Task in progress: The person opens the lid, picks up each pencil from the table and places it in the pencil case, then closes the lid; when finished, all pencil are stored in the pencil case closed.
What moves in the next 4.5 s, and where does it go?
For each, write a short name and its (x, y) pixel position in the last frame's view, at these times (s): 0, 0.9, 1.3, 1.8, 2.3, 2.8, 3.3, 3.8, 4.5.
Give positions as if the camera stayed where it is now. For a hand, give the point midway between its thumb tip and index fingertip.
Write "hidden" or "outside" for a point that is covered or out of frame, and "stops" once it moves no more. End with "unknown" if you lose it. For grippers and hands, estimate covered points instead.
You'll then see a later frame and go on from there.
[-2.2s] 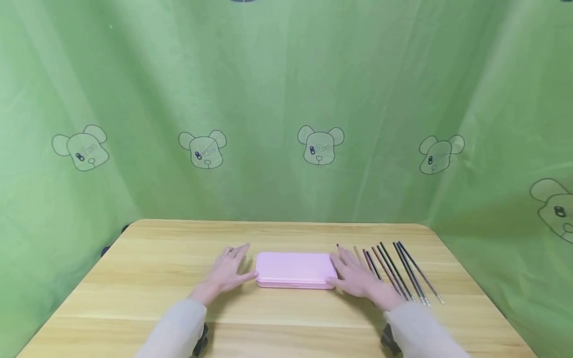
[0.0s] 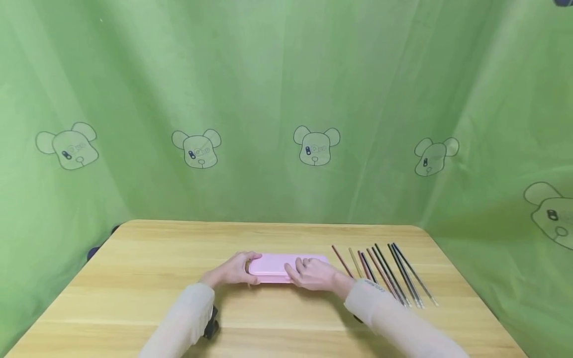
right hand: (304, 270) (307, 265) (334, 234) (342, 240) (339, 239) (341, 253) (336, 251) (338, 259) (351, 257)

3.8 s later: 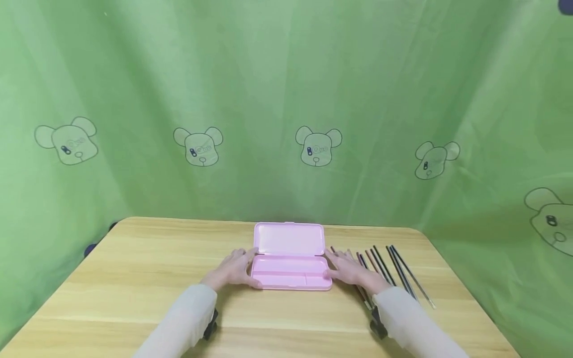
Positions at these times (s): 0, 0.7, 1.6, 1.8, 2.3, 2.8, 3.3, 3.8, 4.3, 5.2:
dark blue pencil: (413, 276) (413, 276) (413, 276) (413, 276) (412, 273) (413, 273) (387, 255) (351, 256) (311, 263) (288, 267)
right hand: (337, 260) (350, 258) (416, 266) (422, 268) (423, 271) (425, 272) (401, 259) (365, 257) (331, 263) (308, 265)

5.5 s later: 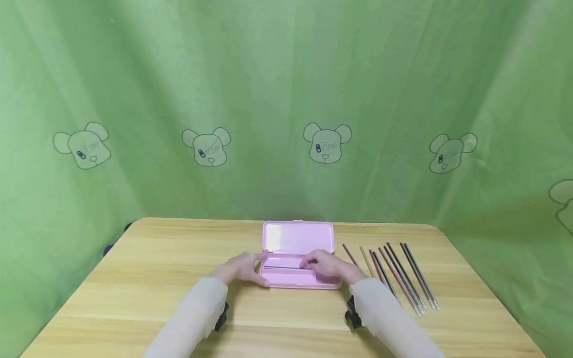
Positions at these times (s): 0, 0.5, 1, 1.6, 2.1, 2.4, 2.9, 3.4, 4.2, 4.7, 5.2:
dark blue pencil: (422, 275) (422, 275) (422, 275) (422, 275) (422, 275) (422, 275) (427, 277) (427, 277) (410, 263) (378, 261) (335, 260)
right hand: (318, 266) (321, 262) (339, 259) (385, 255) (419, 262) (431, 268) (438, 274) (436, 272) (422, 264) (394, 262) (354, 261)

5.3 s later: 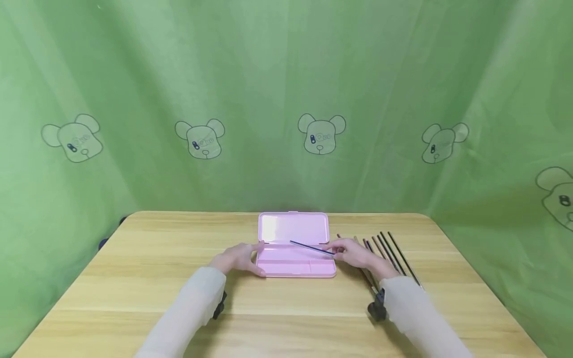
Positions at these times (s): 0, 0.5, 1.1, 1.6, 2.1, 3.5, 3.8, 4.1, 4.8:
dark blue pencil: (323, 251) (298, 253) (293, 255) (292, 259) stops
right hand: (342, 251) (320, 252) (313, 254) (313, 256) (317, 249) (403, 254) (411, 256) (417, 258) (418, 260)

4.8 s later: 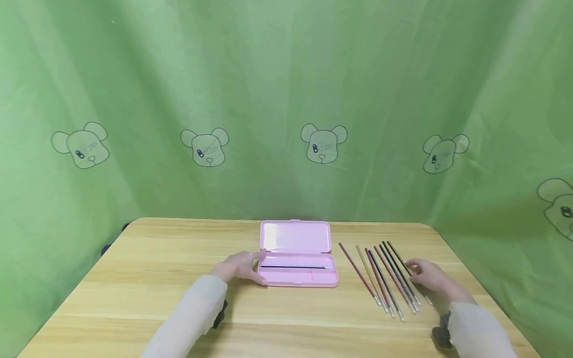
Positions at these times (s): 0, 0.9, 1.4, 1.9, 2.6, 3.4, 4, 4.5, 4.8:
dark green pencil: (409, 271) (386, 256) (355, 258) (326, 260) (303, 260) (293, 264) stops
right hand: (420, 269) (404, 261) (374, 260) (345, 259) (322, 259) (313, 261) (327, 255) (352, 256) (373, 256)

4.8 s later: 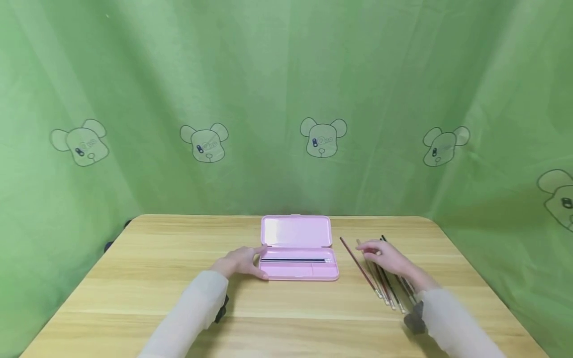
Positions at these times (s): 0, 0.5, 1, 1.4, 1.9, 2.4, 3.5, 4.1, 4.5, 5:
black pencil: (401, 266) (401, 266) (401, 266) (407, 266) (404, 260) (374, 244) (302, 255) (295, 257) stops
right hand: (373, 250) (402, 255) (416, 264) (417, 263) (417, 259) (392, 246) (323, 253) (314, 254) (314, 255) (332, 247)

